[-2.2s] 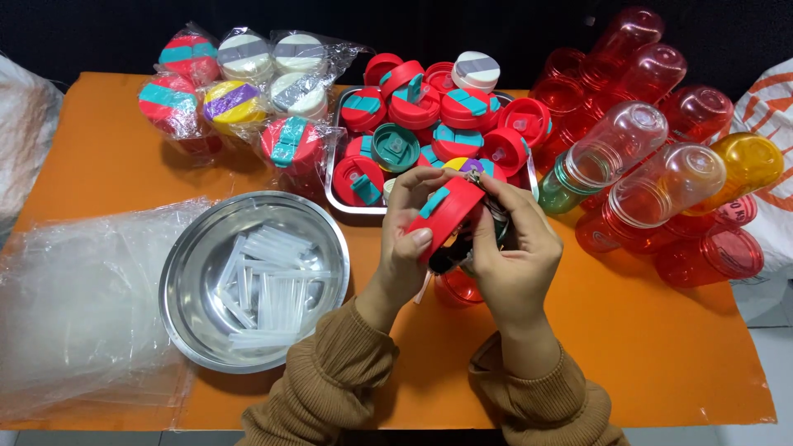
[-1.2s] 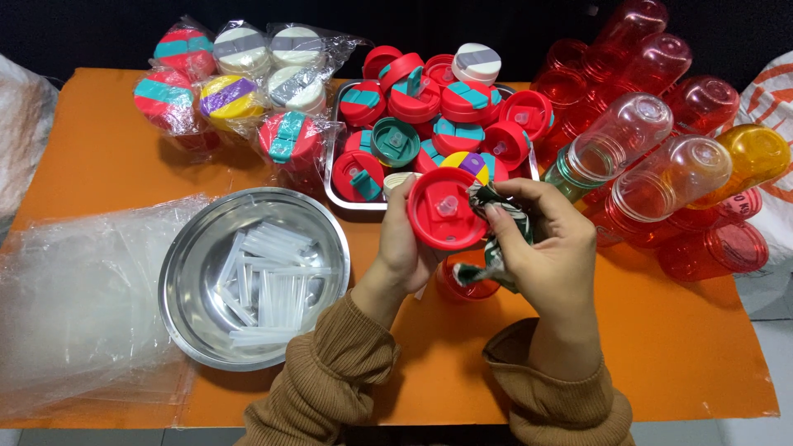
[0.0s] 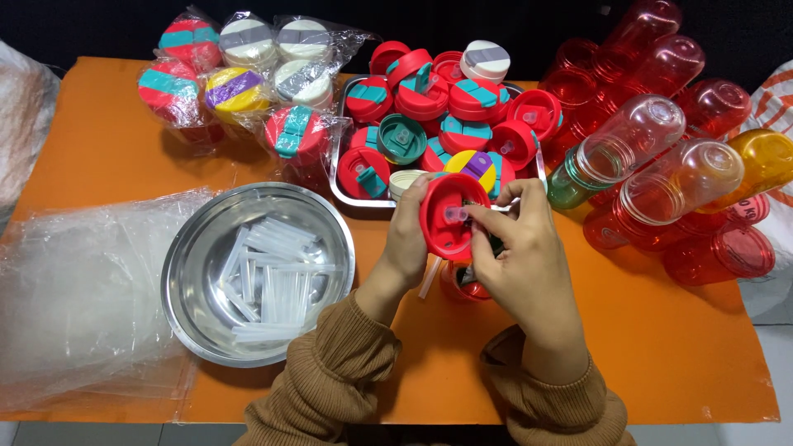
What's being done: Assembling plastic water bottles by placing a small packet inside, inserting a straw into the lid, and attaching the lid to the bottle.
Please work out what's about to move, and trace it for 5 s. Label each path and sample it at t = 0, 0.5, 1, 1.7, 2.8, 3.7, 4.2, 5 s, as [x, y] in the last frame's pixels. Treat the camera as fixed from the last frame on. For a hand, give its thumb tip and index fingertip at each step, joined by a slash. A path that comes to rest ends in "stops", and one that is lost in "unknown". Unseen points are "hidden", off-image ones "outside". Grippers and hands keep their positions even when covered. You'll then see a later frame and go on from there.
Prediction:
red lid with teal flip tab: [455, 216] [449, 211] [451, 216] [453, 218] [463, 234] [443, 214] [451, 208] [466, 232]
green and white patterned cloth: [493, 233] [483, 224] [481, 218] [481, 220] [476, 206] [470, 224] [445, 234] [481, 236]
left hand: [418, 181]/[447, 180] [414, 174]/[446, 170] [412, 179]/[441, 179] [419, 180]/[451, 181] [445, 190]/[467, 204] [410, 173]/[433, 186] [414, 173]/[443, 173] [455, 185]/[500, 198]
right hand: [475, 224]/[468, 211] [466, 207]/[471, 198] [489, 206]/[467, 199] [475, 219]/[469, 217] [489, 217]/[470, 203] [473, 239]/[459, 228] [454, 259]/[435, 241] [460, 231]/[466, 223]

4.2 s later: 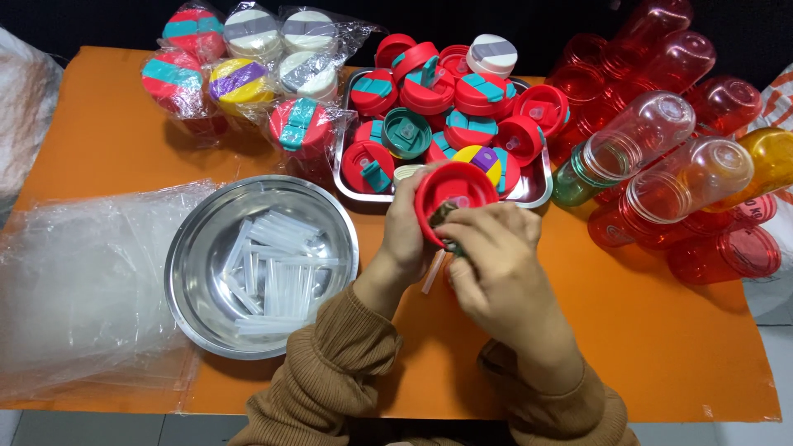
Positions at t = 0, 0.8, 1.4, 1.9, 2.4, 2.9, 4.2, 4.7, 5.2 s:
red lid with teal flip tab: [456, 203] [471, 227] [467, 221] [481, 230] [454, 204] [456, 206] [441, 189] [458, 186] [467, 211]
green and white patterned cloth: [450, 228] [487, 231] [481, 228] [496, 235] [475, 238] [456, 244] [470, 234] [470, 236] [491, 204]
left hand: [419, 167]/[448, 168] [460, 179]/[505, 193] [447, 182]/[479, 226] [460, 181]/[493, 234] [419, 160]/[460, 176] [426, 163]/[458, 186] [417, 173]/[456, 169] [440, 189]/[440, 146] [434, 175]/[477, 174]
right hand: [459, 254]/[440, 235] [466, 225]/[472, 217] [461, 228]/[463, 212] [485, 229]/[468, 225] [501, 245]/[470, 228] [453, 252]/[454, 237] [454, 233]/[462, 213] [456, 223]/[467, 218] [519, 203]/[486, 185]

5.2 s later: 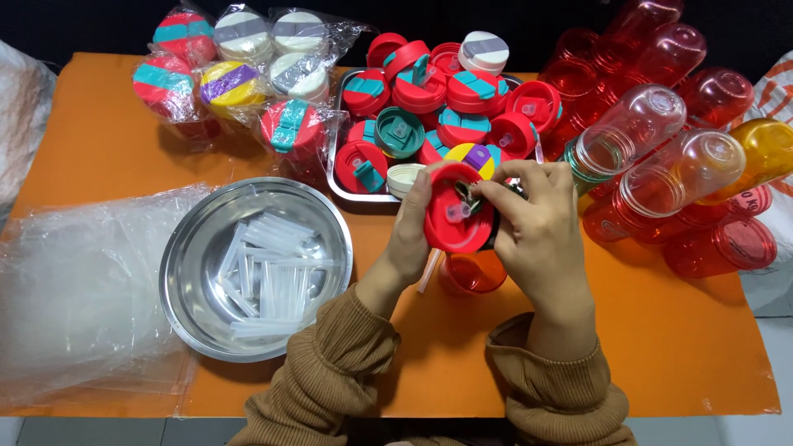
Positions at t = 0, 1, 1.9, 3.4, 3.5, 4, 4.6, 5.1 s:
red lid with teal flip tab: [457, 208] [466, 228] [466, 235] [459, 203] [450, 192] [484, 221] [491, 194] [477, 228]
green and white patterned cloth: [481, 201] [503, 198] [500, 198] [517, 228] [541, 214] [519, 261] stops
left hand: [423, 173]/[467, 171] [444, 183]/[500, 183] [450, 185]/[500, 193] [421, 183]/[452, 155] [418, 175]/[437, 145] [509, 272]/[457, 139] [475, 221]/[465, 155] [481, 246]/[480, 180]
right hand: [509, 199]/[475, 182] [504, 190]/[499, 183] [495, 198]/[468, 193] [524, 190]/[511, 178] [540, 188]/[526, 175] [569, 200]/[518, 143] [510, 222]/[542, 193] [502, 239]/[506, 217]

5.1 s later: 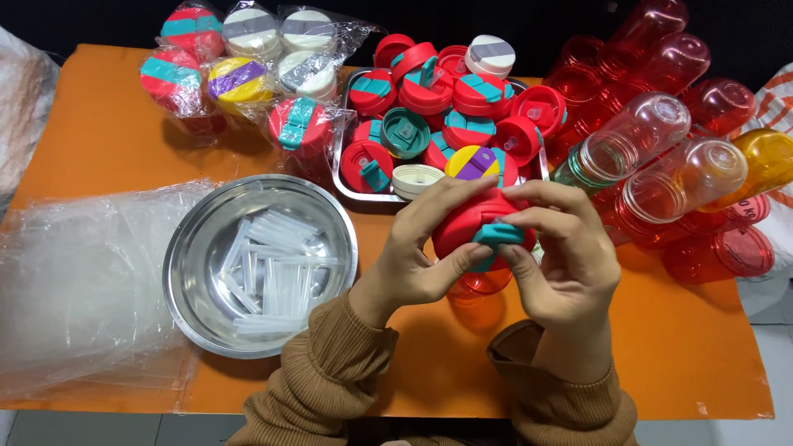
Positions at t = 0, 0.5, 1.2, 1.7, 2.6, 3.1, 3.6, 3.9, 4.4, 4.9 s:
red lid with teal flip tab: [483, 229] [470, 236] [466, 230] [471, 212] [372, 217] [367, 224] [352, 220] [375, 228] [388, 232] [387, 237]
clear plastic straw: hidden hidden hidden hidden [434, 266] [407, 272] [428, 276] [436, 248] stops
left hand: [488, 246]/[488, 182] [486, 230]/[484, 181] [476, 204]/[478, 173] [508, 257]/[470, 152] [362, 219]/[355, 169] [346, 237]/[358, 176] [330, 228]/[349, 180] [348, 243]/[359, 184] [365, 239]/[372, 182] [372, 243]/[379, 188]
right hand: [508, 240]/[513, 219] [496, 226]/[479, 191] [496, 205]/[477, 185] [502, 203]/[497, 160] [402, 306]/[419, 286] [417, 309]/[407, 272] [429, 289]/[455, 234] [425, 235]/[444, 228] [425, 238]/[443, 232] [420, 239]/[431, 236]

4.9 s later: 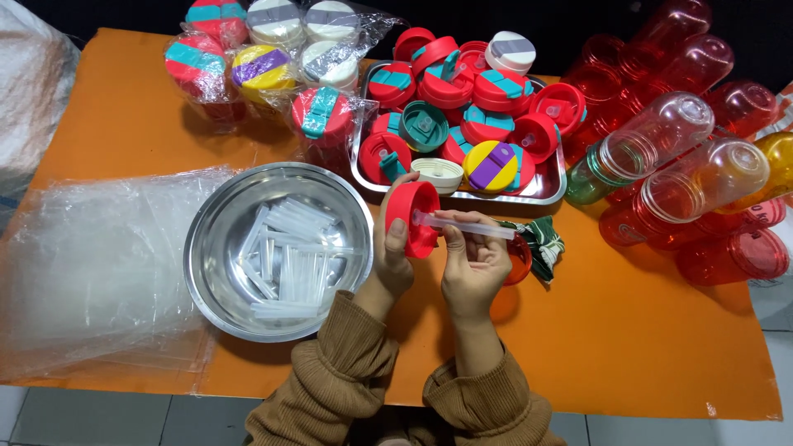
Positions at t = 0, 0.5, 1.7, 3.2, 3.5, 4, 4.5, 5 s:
red lid with teal flip tab: [413, 219] [416, 217] [430, 226] [526, 225] [578, 203] [523, 210] [478, 220] [487, 248]
clear plastic straw: [468, 227] [470, 220] [487, 219] [517, 169] [542, 158] [479, 221] hidden hidden
translucent red bottle: [517, 260] [517, 260] [517, 260] [487, 264] [496, 251] [465, 224] [455, 233] [460, 285]
left hand: [400, 224]/[405, 172] [398, 212]/[410, 171] [410, 218]/[427, 184] [488, 268]/[473, 196] [503, 287]/[491, 222] [485, 253]/[457, 190] [482, 260]/[467, 196] [468, 279]/[484, 247]
right hand: [447, 222]/[457, 220] [448, 217]/[460, 208] [466, 213]/[455, 225] [511, 254]/[583, 181] [573, 215]/[648, 181] [496, 220]/[529, 177] [454, 229]/[468, 191] [476, 274]/[469, 226]

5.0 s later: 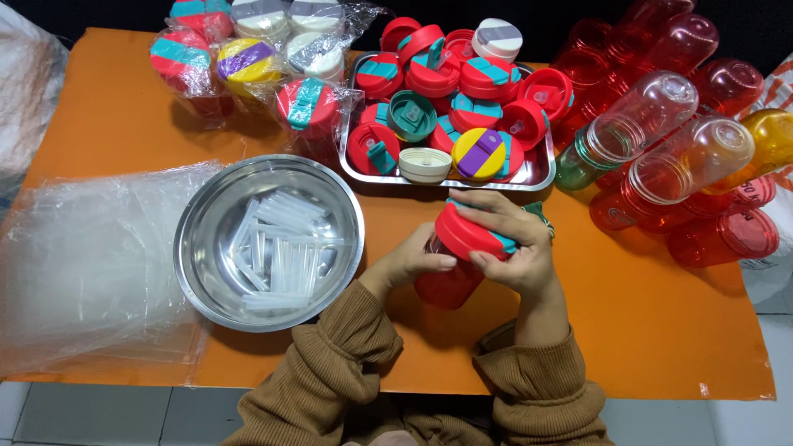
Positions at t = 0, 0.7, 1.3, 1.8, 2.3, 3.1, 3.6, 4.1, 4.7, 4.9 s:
red lid with teal flip tab: [475, 233] [444, 192] [456, 201] stops
translucent red bottle: [451, 273] [434, 226] [445, 229] [449, 227] [449, 230] [439, 222] stops
left hand: [459, 267]/[476, 235] [462, 235]/[428, 189] [461, 232]/[439, 186] [459, 236]/[427, 188] [458, 236]/[428, 193] [166, 334]/[164, 333] [89, 333]/[40, 339] [107, 331]/[67, 320] [126, 346]/[85, 322] [120, 349]/[81, 324]
right hand: [465, 260]/[457, 213] [512, 234]/[506, 172] [434, 228]/[474, 165] [428, 223]/[475, 172] [424, 230]/[471, 178] [218, 308]/[207, 309] [74, 263]/[68, 226] [165, 211]/[176, 182] [147, 209]/[135, 190] [125, 247]/[129, 224]

